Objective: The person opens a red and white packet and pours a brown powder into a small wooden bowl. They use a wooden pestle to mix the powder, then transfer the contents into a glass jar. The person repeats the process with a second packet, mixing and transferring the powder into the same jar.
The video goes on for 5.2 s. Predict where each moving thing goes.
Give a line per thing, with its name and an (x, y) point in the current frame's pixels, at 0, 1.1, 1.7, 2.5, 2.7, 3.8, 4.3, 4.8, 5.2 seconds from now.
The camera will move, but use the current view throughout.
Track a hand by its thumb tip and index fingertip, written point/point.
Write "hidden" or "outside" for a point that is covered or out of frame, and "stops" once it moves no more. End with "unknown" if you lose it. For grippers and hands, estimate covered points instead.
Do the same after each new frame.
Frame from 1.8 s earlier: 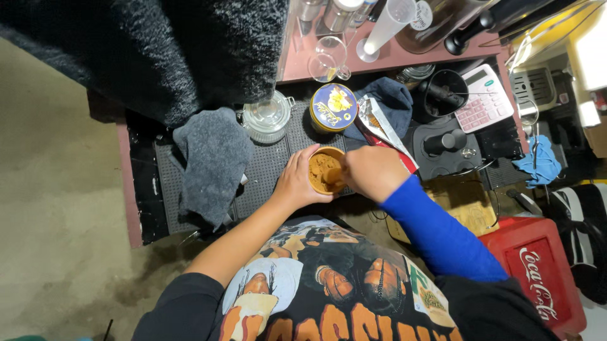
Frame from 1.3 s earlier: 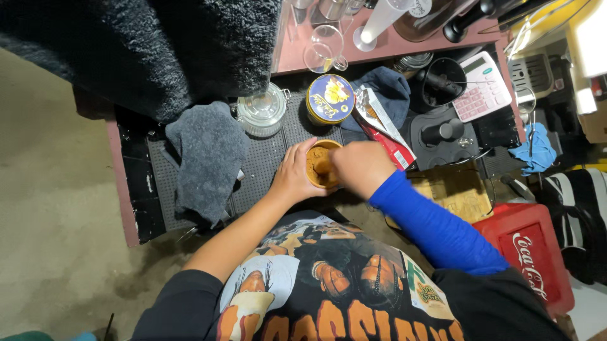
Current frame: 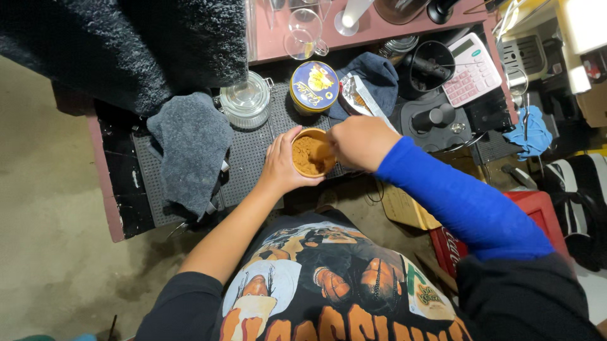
wooden pestle: (324, 152) (312, 155) (312, 148) (319, 147) (320, 155) (314, 158) (313, 161) (343, 153) (369, 149)
left hand: (320, 179)/(297, 127) (320, 179)/(296, 127) (316, 183)/(297, 127) (317, 184)/(296, 127) (319, 183)/(298, 129) (320, 185)/(297, 132) (322, 184)/(293, 135) (329, 172)/(292, 134) (342, 168)/(299, 132)
right hand: (341, 150)/(338, 146) (327, 162)/(335, 154) (329, 152)/(331, 148) (334, 156)/(332, 150) (331, 163)/(330, 155) (321, 155)/(325, 152) (323, 160)/(322, 155) (358, 163)/(370, 160) (388, 159)/(391, 155)

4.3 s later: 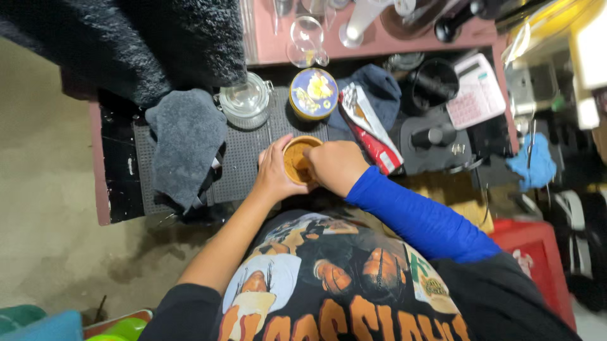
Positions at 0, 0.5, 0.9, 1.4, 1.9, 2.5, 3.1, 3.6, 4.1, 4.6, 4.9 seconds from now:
small wooden bowl: (302, 159) (303, 152) (310, 152) (315, 151) (304, 147) (305, 151) (307, 151) (308, 150) (307, 152) (305, 152) (309, 155)
wooden pestle: (303, 163) (335, 158) (362, 156) (371, 149) (328, 156) (302, 161) (316, 153) (303, 154) (315, 147) (327, 151) (347, 154)
left hand: (313, 186)/(287, 135) (321, 175)/(285, 134) (334, 172)/(292, 133) (337, 174)/(296, 135) (321, 170)/(281, 132) (318, 175)/(284, 135) (315, 179)/(285, 127) (314, 166)/(285, 128) (318, 177)/(286, 129) stops
right hand: (312, 163)/(312, 157) (349, 169)/(362, 167) (379, 167)/(383, 164) (386, 162)/(381, 157) (345, 159)/(342, 152) (320, 166)/(321, 159) (330, 154)/(332, 150) (320, 172)/(314, 158) (335, 152)/(337, 143) (350, 165)/(354, 153) (364, 166)/(370, 162)

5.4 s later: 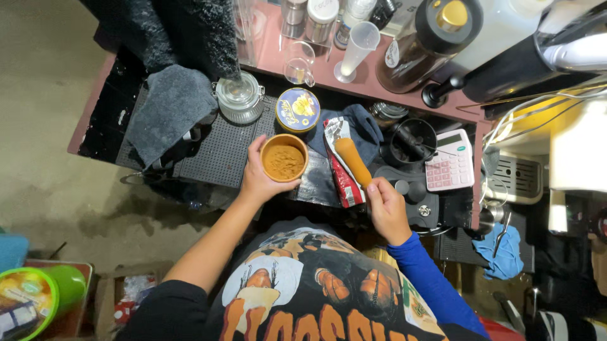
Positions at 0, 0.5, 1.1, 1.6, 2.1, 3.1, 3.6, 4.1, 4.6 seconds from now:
wooden pestle: (355, 163) (374, 153) (359, 152) (348, 152) (341, 150) stops
glass jar with hinged lid: (240, 99) (240, 99) (247, 96) (243, 108) (226, 148) (232, 155) (229, 154) (207, 148) (199, 145)
left hand: (298, 182)/(261, 137) (247, 126)/(208, 111) (262, 122)/(225, 108) (258, 129)/(222, 94) (224, 177)/(211, 118) (206, 169)/(236, 133) (210, 171)/(239, 133) (180, 130)/(185, 101) (165, 109)/(161, 98)
right hand: (371, 186)/(367, 191) (368, 176)/(367, 172) (357, 167)/(365, 164) (341, 168)/(358, 161) (263, 184)/(270, 153) (230, 183)/(248, 182) (226, 171)/(239, 169) (224, 157)/(231, 153) (237, 153)/(240, 153)

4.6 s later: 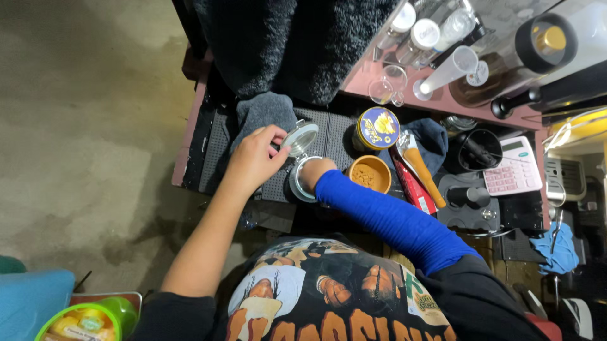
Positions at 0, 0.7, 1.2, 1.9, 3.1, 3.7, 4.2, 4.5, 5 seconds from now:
small wooden bowl: (370, 175) (370, 175) (370, 175) (360, 178) (338, 163) (329, 166) (327, 165) (326, 167) (371, 178)
small metal spoon: (315, 181) (316, 180) (377, 127) (383, 128) stops
left hand: (290, 149)/(284, 137) (295, 146)/(279, 135) (354, 203)/(346, 188) (294, 272)/(284, 281) (297, 141)/(289, 127) (300, 141)/(294, 127) (302, 139)/(297, 126) (302, 139)/(298, 126) (291, 143)/(279, 121)
right hand: (308, 179)/(308, 179) (332, 183)/(336, 182) (388, 137)/(394, 141) (353, 206)/(385, 159) (353, 190)/(329, 147) (341, 177)/(310, 154) (343, 175)/(307, 159) (339, 178)/(304, 161) (363, 206)/(394, 165)

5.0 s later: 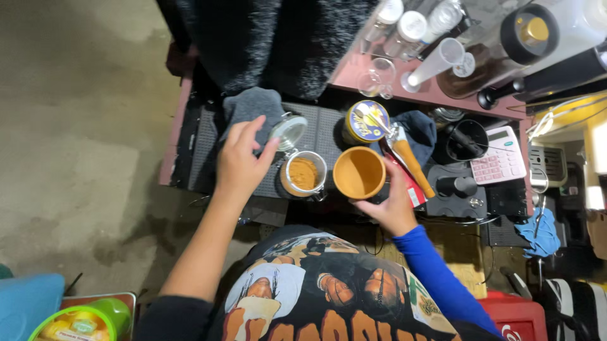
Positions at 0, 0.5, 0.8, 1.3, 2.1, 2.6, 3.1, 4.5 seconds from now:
small wooden bowl: (359, 173) (348, 183) stops
wooden pestle: (414, 168) (408, 162) (408, 163) (413, 165) (449, 177) (399, 173) (372, 173) (352, 135)
red and white biscuit packet: (403, 166) (403, 166) (403, 166) (410, 177) (436, 193) (371, 222) (340, 213) (357, 171)
left hand: (276, 141)/(262, 119) (377, 208)/(381, 209) (397, 204)/(394, 208) (385, 170)/(374, 173) (404, 184)/(395, 176) (349, 204)/(343, 194) (320, 187)/(315, 179) (353, 185)/(346, 177)
right hand: (353, 202)/(382, 159) (402, 184)/(414, 167) (411, 174)/(412, 172) (400, 175)/(401, 175) (420, 190)/(419, 187) (383, 192)/(379, 178) (357, 191)/(355, 186) (347, 157)/(344, 149)

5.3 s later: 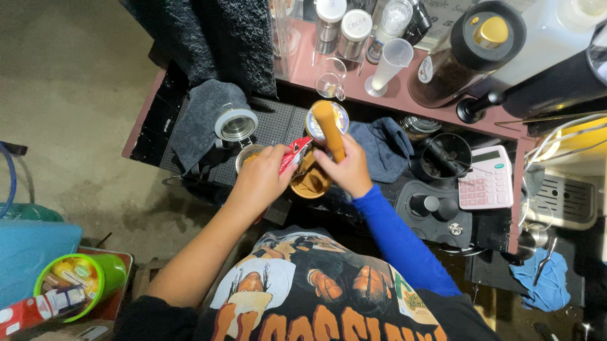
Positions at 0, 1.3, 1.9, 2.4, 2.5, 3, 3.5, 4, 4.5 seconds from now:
wooden pestle: (330, 131) (401, 187) (352, 180) (311, 179) (309, 178) (312, 171) (312, 170) (310, 188) (309, 178)
red and white biscuit packet: (295, 153) (372, 174) (351, 152) stops
left hand: (295, 166)/(288, 151) (372, 174)/(363, 163) (308, 209)/(302, 152) (302, 209)/(306, 156) (303, 204)/(306, 155) (302, 208)/(305, 154) (304, 206)/(304, 152) (304, 197)/(307, 154) (304, 206)/(305, 153)
right hand: (319, 154)/(323, 142) (385, 201)/(392, 195) (366, 201)/(369, 179) (324, 193)/(326, 186) (321, 190)/(323, 186) (316, 176)/(322, 169) (323, 173)/(327, 165) (313, 198)/(317, 197) (319, 182)/(327, 177)

